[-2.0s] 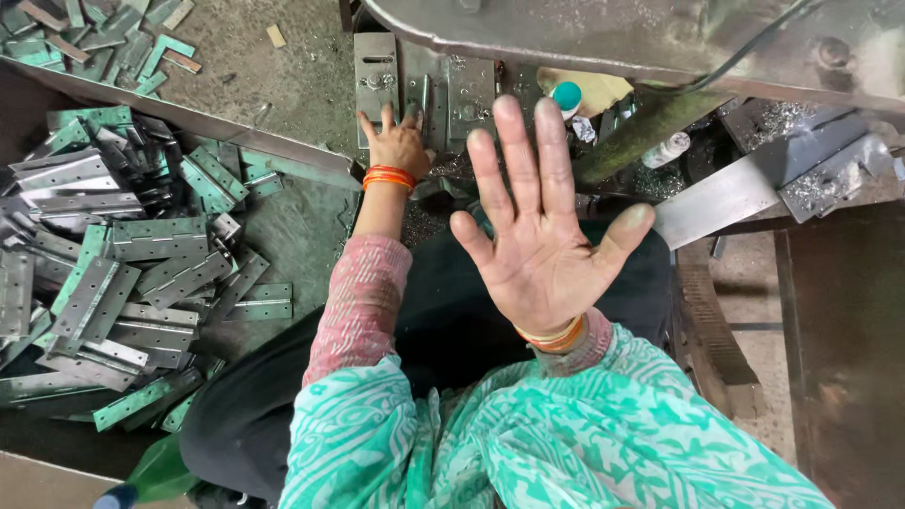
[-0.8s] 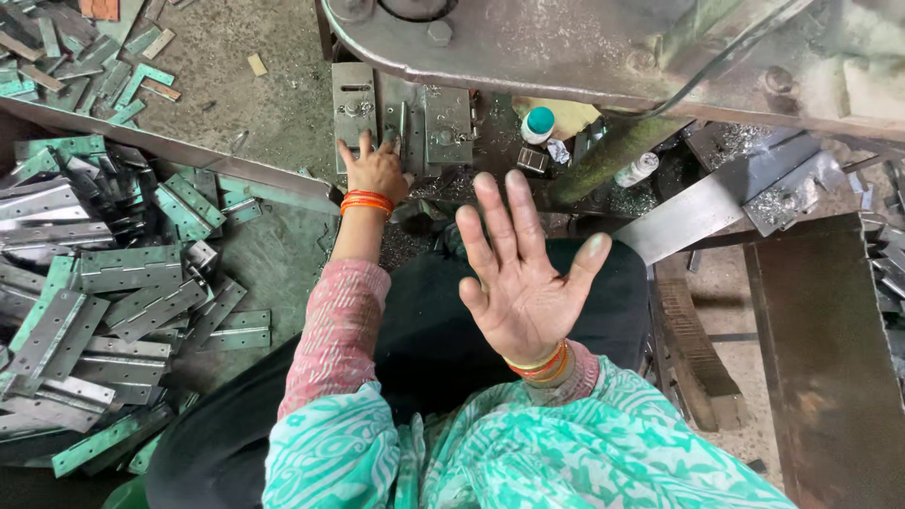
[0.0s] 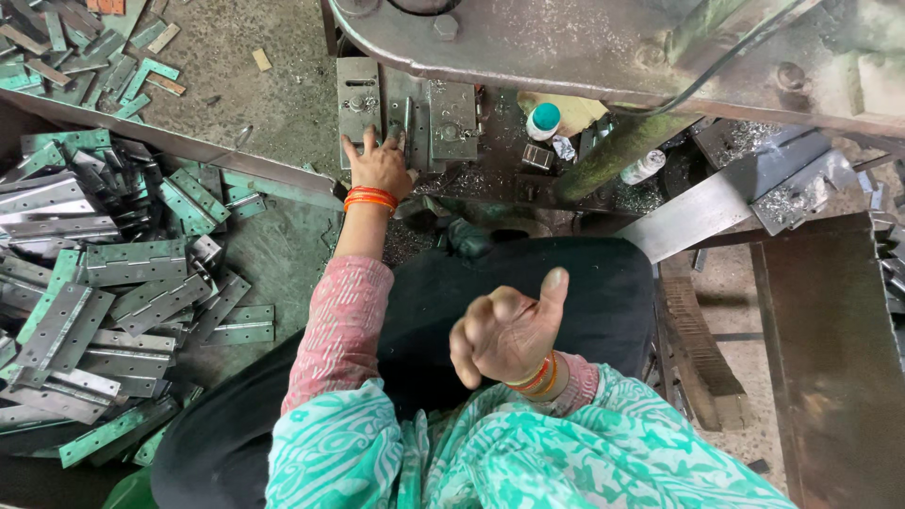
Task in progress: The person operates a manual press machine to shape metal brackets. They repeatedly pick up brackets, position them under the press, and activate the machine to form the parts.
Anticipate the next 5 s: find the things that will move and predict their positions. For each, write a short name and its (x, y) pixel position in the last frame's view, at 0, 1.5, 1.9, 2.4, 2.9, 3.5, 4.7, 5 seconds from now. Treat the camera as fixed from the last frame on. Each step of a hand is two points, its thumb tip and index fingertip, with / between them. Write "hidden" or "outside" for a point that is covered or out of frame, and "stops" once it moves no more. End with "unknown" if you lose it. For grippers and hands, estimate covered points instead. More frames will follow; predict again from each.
bent press lever with black grip: (461, 233) (449, 234) (437, 223) (444, 235) (443, 235) (446, 246) (456, 248) (455, 247)
steel hinge with holes: (407, 126) (407, 124) (403, 121) (405, 119) (403, 114) (403, 95) stops
left hand: (413, 175)/(398, 146) (413, 166)/(402, 134) (411, 165)/(398, 141) (408, 162)/(400, 143) (410, 157)/(399, 133) (406, 133)/(399, 109) (417, 142)/(409, 117) (415, 139)/(409, 111)
right hand: (563, 270)/(500, 305) (452, 247)/(446, 220) (440, 246)/(445, 199) (444, 264)/(464, 236) (440, 258)/(458, 230) (440, 267)/(450, 223) (453, 273)/(463, 231) (450, 272)/(461, 227)

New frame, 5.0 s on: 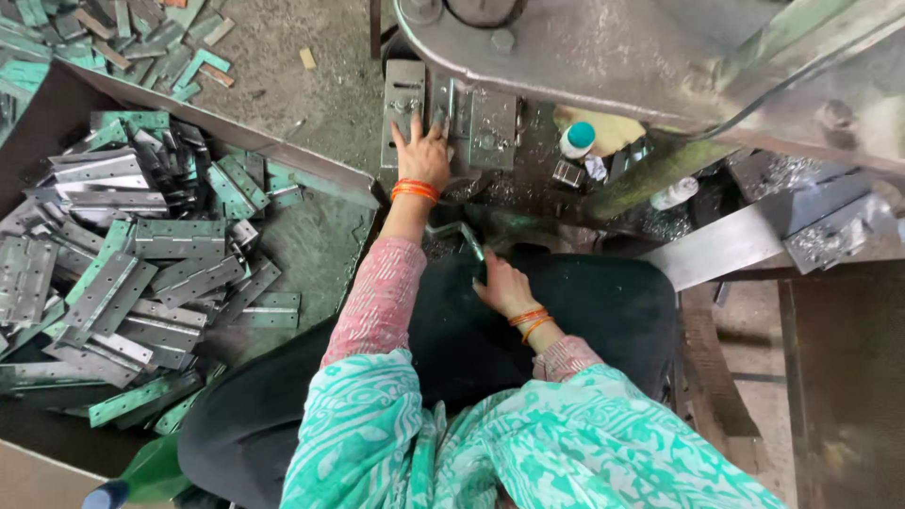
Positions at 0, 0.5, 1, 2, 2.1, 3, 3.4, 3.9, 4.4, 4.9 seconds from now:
bent press lever with black grip: (478, 256) (477, 246) (477, 241) (474, 226) (472, 225) (475, 246) stops
steel hinge with holes: (450, 107) (450, 94) (450, 89) hidden hidden hidden hidden hidden hidden hidden
steel hinge with holes: (249, 290) (249, 290) (249, 290) (249, 290) (249, 290) (249, 290) hidden hidden hidden (314, 271)
left hand: (450, 148)/(447, 121) (451, 119)/(445, 99) (452, 121)/(449, 93) (305, 260)/(284, 253) (307, 255)/(285, 250) (296, 245)/(279, 231) (297, 253)/(264, 223) (324, 264)/(298, 241) (321, 243)/(306, 220) (322, 274)/(290, 234)
right hand: (470, 281)/(485, 238) (472, 274)/(482, 232) (474, 268)/(486, 230) (471, 250)/(478, 213) (465, 249)/(469, 200) (472, 258)/(466, 223) (507, 300)/(493, 233) (720, 431)/(785, 321) outside (501, 373)/(455, 314)

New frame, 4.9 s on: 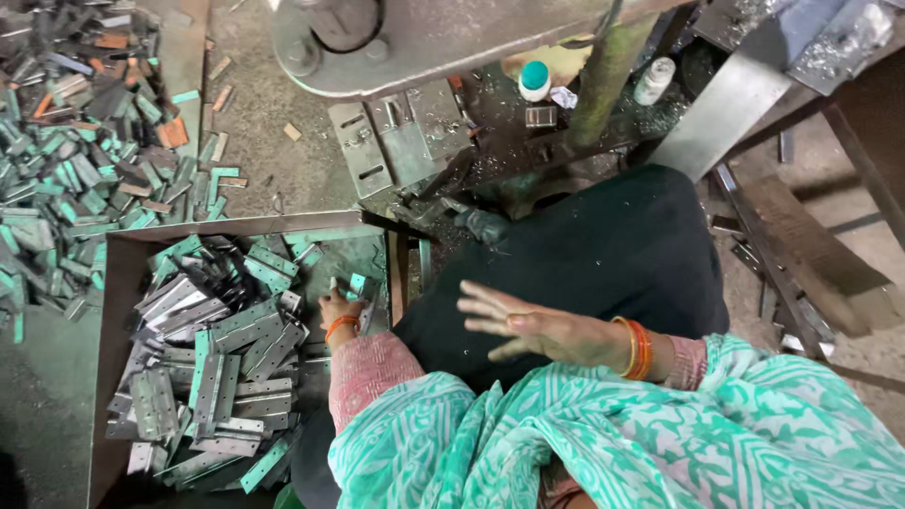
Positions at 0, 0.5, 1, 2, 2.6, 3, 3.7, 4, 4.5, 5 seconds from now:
bent press lever with black grip: (481, 223) (481, 223) (481, 223) (481, 223) (481, 223) (481, 223) (461, 197) (485, 222) (481, 222) (468, 212)
steel hinge with holes: (359, 298) (359, 297) (365, 298) (334, 271) (346, 215) (408, 131) (401, 110) (400, 113) (396, 107) (395, 101)
left hand: (371, 298)/(333, 277) (376, 294)/(331, 267) (372, 293)/(340, 273) (353, 282)/(321, 267) (343, 224)/(320, 205) (448, 161)/(415, 137) (434, 170)/(429, 120) (431, 167)/(413, 133) (418, 139)/(401, 123) (411, 121)/(398, 104)
right hand: (506, 311)/(460, 279) (505, 345)/(474, 316) (542, 340)/(504, 307) (777, 293)/(763, 181) (484, 231)/(460, 201) (483, 233)/(462, 207) (480, 232)/(468, 181) (493, 251)/(483, 204) (491, 247)/(475, 205) (479, 238)/(467, 190)

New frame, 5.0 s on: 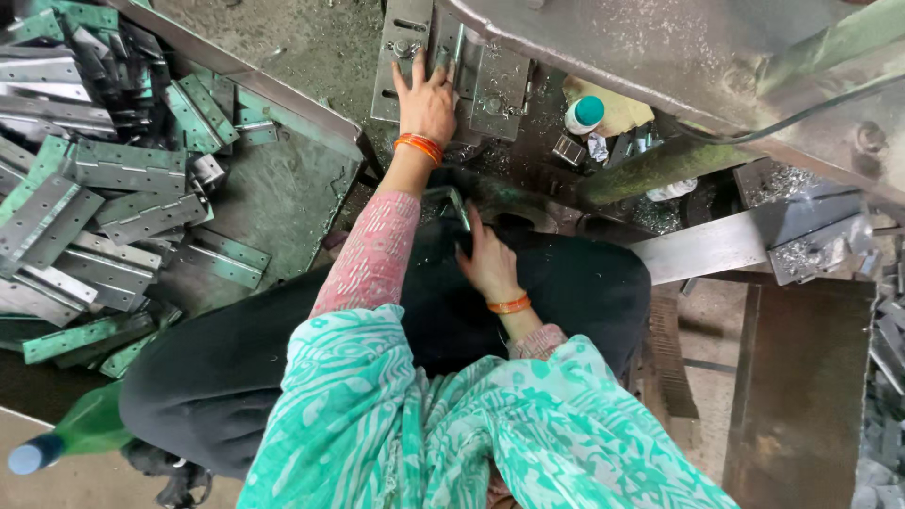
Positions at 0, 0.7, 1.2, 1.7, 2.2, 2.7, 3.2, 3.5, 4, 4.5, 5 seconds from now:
steel hinge with holes: (457, 59) (434, 73) (436, 68) (435, 119) (429, 145) (467, 125) (443, 101) (443, 95) (444, 96) (444, 92) (444, 81)
left hand: (455, 87)/(452, 60) (435, 83)/(440, 52) (435, 86)/(440, 50) (423, 177)/(428, 142) (410, 158)/(411, 137) (417, 118)/(401, 83) (439, 147)/(434, 108) (440, 140)/(432, 102) (436, 140)/(433, 109) (439, 129)/(435, 95) (440, 113)/(437, 86)
right hand: (453, 245)/(470, 195) (449, 249)/(467, 199) (450, 253)/(472, 195) (444, 238)/(464, 178) (449, 215)/(471, 164) (488, 143)/(504, 119) (447, 223)/(450, 186) (452, 256)/(459, 219) (451, 253)/(455, 217) (453, 242)/(458, 216) (454, 257)/(455, 224)

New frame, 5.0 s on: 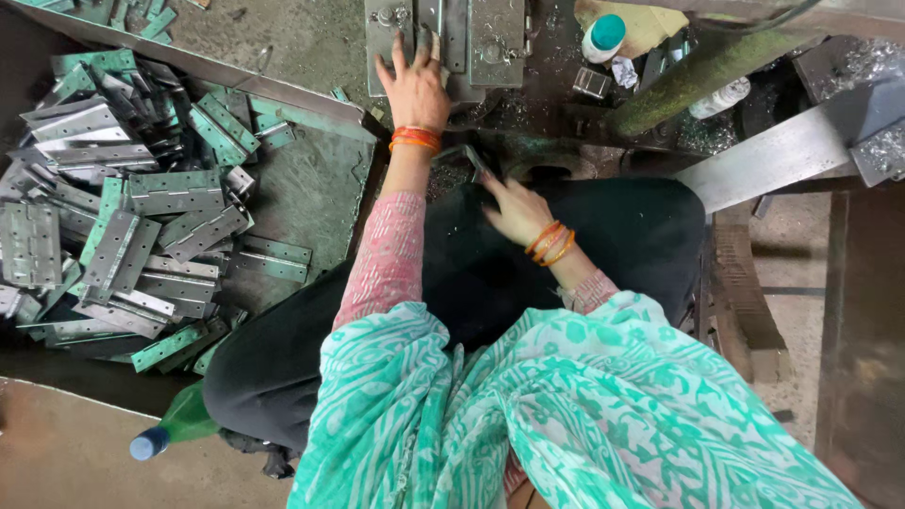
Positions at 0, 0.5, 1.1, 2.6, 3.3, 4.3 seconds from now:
bent press lever with black grip: (482, 177) (488, 185) (481, 195) (444, 173) (453, 174) (487, 162)
steel hinge with holes: (274, 259) (274, 259) (274, 259) (341, 171) (310, 153) (440, 57)
left hand: (442, 65)/(433, 36) (451, 67)/(441, 28) (447, 38)/(435, 2) (335, 174)/(297, 156) (319, 159)/(280, 135) (427, 110)/(436, 75)
right hand: (483, 213)/(479, 180) (486, 220)/(484, 187) (482, 223)/(476, 185) (492, 182)/(490, 150) (488, 193)/(487, 160) (475, 205)/(480, 173)

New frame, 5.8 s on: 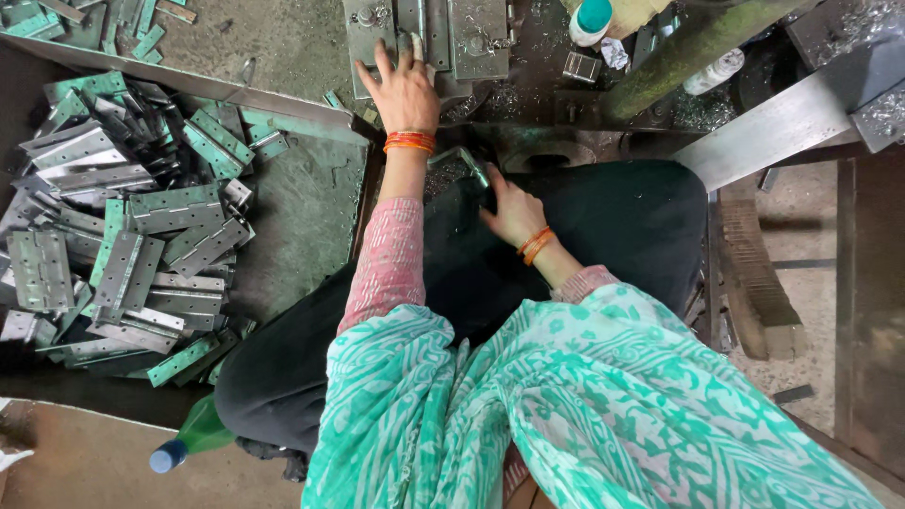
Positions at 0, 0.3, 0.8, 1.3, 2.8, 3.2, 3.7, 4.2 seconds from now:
bent press lever with black grip: (484, 182) (484, 189) (471, 157) (482, 184) (483, 184) (475, 161) (475, 163) (493, 177)
steel hinge with holes: (423, 31) (423, 39) (427, 23) (426, 13) (422, 8) (426, 44) (431, 62) (447, 82)
left hand: (430, 61)/(414, 35) (429, 72)/(415, 50) (432, 73)/(422, 33) (435, 56)/(421, 17) (428, 23)/outside (443, 102)/(426, 73) (426, 95)/(421, 68) (405, 70)/(398, 87)
right hand: (474, 212)/(486, 154) (471, 211)/(480, 158) (464, 188)/(478, 151) (477, 215)/(485, 158) (473, 210)/(482, 154) (473, 197)/(482, 155) (469, 196)/(483, 160) (474, 75)/(475, 62)

